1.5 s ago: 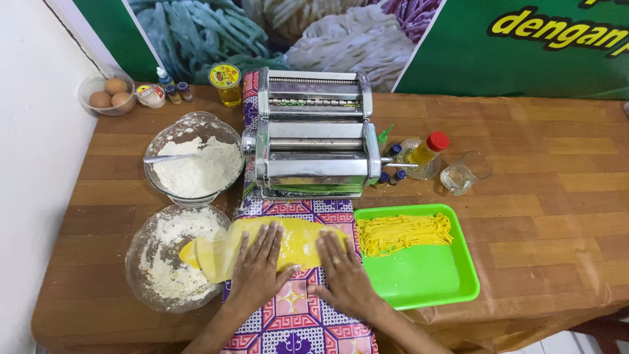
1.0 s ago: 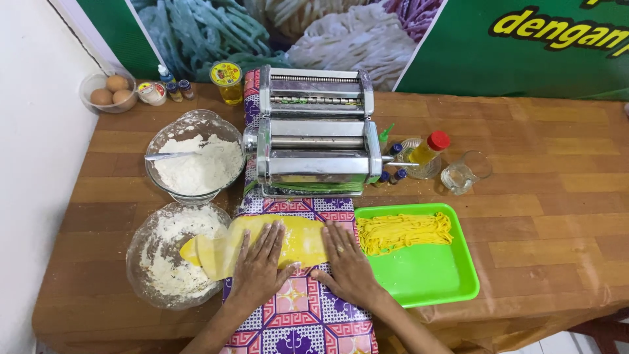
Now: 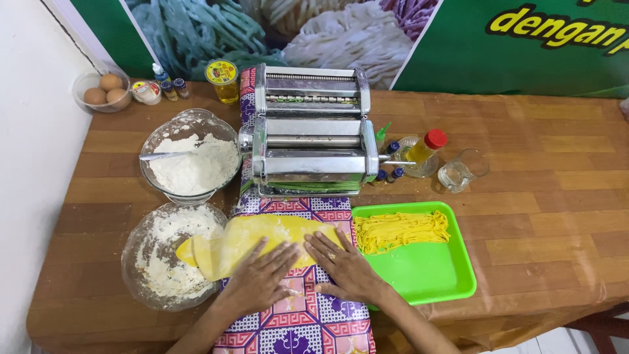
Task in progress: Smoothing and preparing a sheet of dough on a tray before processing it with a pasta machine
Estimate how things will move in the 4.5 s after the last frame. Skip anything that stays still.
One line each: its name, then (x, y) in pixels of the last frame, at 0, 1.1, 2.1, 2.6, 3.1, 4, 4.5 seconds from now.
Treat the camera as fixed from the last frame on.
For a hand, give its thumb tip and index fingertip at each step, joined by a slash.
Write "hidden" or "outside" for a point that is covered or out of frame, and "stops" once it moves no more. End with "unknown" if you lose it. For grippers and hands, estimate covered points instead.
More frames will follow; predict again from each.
left hand: (298, 293)/(299, 251) (287, 254)/(269, 221) (299, 280)/(295, 232) (288, 298)/(291, 252) (293, 279)/(288, 232) (287, 284)/(294, 252) (265, 256)/(262, 223)
right hand: (312, 290)/(308, 242) (295, 273)/(304, 225) (300, 285)/(304, 229) (307, 305)/(294, 254) (296, 300)/(289, 250) (307, 301)/(303, 247) (325, 272)/(322, 230)

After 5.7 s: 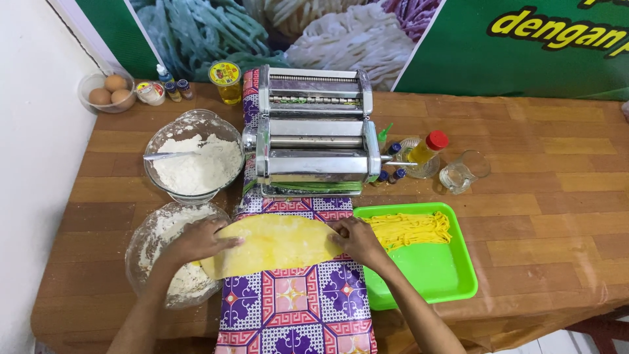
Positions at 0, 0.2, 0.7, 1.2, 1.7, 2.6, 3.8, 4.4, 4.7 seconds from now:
yellow dough sheet: (276, 243) (275, 243) (273, 242) (272, 216) (272, 243) stops
left hand: (246, 241)/(227, 221) (228, 254)/(221, 229) (216, 240)/(213, 230) (204, 221)/(203, 214) (199, 255)/(208, 251) (192, 255)/(210, 237) (195, 182)/(202, 176) (193, 179)/(201, 173) (233, 197)/(244, 193)
right hand: (332, 236)/(334, 228) (332, 240)/(338, 235) (336, 236)/(338, 232) (347, 225)/(348, 218) (353, 258)/(347, 250) (351, 244)/(346, 234) (335, 230)/(333, 219) (340, 231)/(334, 220) (346, 234)/(336, 219)

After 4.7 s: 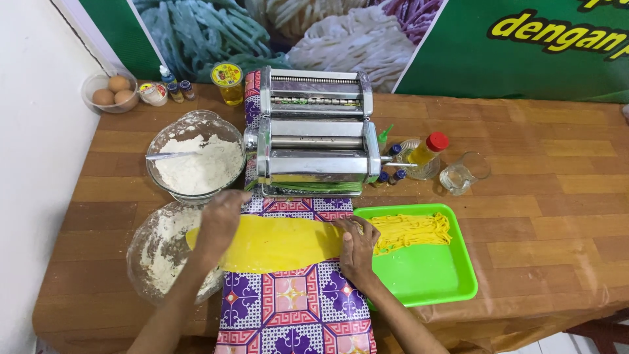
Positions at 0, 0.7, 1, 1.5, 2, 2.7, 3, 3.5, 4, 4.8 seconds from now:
left hand: (234, 197)/(245, 194) (333, 239)/(336, 231) (332, 248)/(335, 242) (294, 249)/(295, 243) (299, 233)/(308, 224) (296, 254)/(283, 221) (294, 255)/(281, 226) (291, 252)/(280, 226) stops
right hand: (347, 235)/(337, 220) (374, 226)/(355, 214) (372, 226)/(354, 216) (369, 227)/(352, 217) (366, 228)/(350, 217) (309, 271)/(330, 233) (309, 254)/(328, 219) (311, 264)/(333, 226) (309, 277)/(325, 233) (297, 261)/(308, 218)

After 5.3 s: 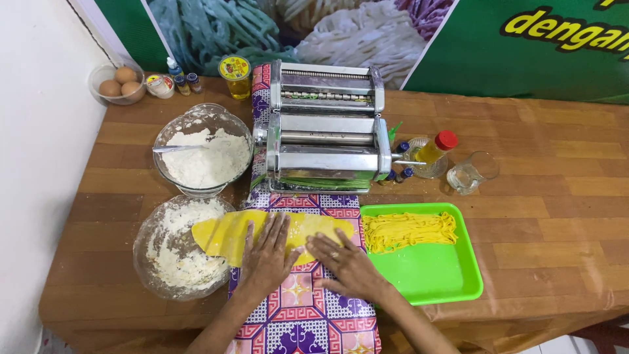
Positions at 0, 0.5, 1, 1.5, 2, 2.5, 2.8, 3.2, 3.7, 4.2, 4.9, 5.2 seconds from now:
left hand: (300, 250)/(285, 217) (305, 287)/(307, 244) (310, 297)/(312, 251) (299, 273)/(288, 232) (302, 251)/(290, 215) (310, 264)/(302, 223) (302, 250)/(287, 213) (286, 287)/(293, 245) (285, 295)/(298, 257) (288, 254)/(289, 218) (238, 221)/(237, 217) (221, 234)/(224, 224)
right hand: (312, 286)/(306, 241) (310, 283)/(319, 225) (310, 282)/(319, 225) (316, 311)/(303, 256) (297, 261)/(300, 217) (303, 281)/(309, 229) (302, 267)/(311, 216) (319, 295)/(312, 242) (317, 303)/(305, 253) (315, 261)/(317, 221) (328, 238)/(339, 228) (329, 239)/(330, 228)

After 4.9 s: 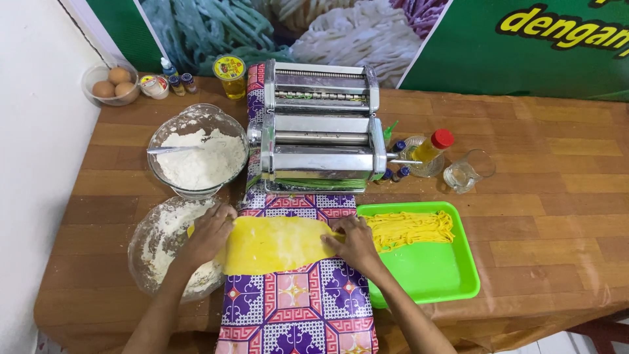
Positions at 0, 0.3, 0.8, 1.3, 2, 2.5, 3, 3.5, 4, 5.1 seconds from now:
yellow dough sheet: (273, 245) (271, 247) (271, 247) (306, 237) (304, 236) (294, 235) stops
left hand: (234, 222)/(233, 218) (217, 235)/(220, 225) (214, 231)/(218, 222) (268, 216)/(264, 219) (263, 212)/(253, 203) (226, 178)/(220, 173) (211, 174)/(217, 166) (212, 175)/(215, 168) (209, 175)/(215, 168) (309, 221)/(316, 218)
right hand: (325, 238)/(336, 228) (326, 239)/(326, 228) (335, 237)/(333, 228) (382, 231)/(380, 225) (383, 229)/(382, 223) (365, 228)/(367, 219) (331, 228)/(332, 218) (334, 227)/(334, 219) (337, 226)/(336, 218) (354, 226)/(345, 215)

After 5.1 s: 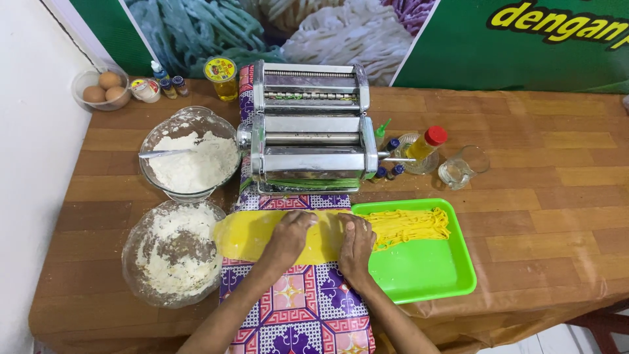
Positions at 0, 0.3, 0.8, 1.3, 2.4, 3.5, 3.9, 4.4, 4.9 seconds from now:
left hand: (305, 222)/(312, 219) (321, 241)/(326, 236) (295, 256)/(302, 254) (286, 231)/(292, 223) (279, 244)/(283, 239) (278, 239)/(275, 227) stops
right hand: (350, 226)/(341, 215) (352, 226)/(343, 215) (352, 227)/(341, 217) (352, 227)/(341, 216) (350, 227)/(339, 218) (304, 265)/(318, 223) (295, 250)/(309, 209) (293, 269)/(305, 224) (310, 254)/(320, 212)

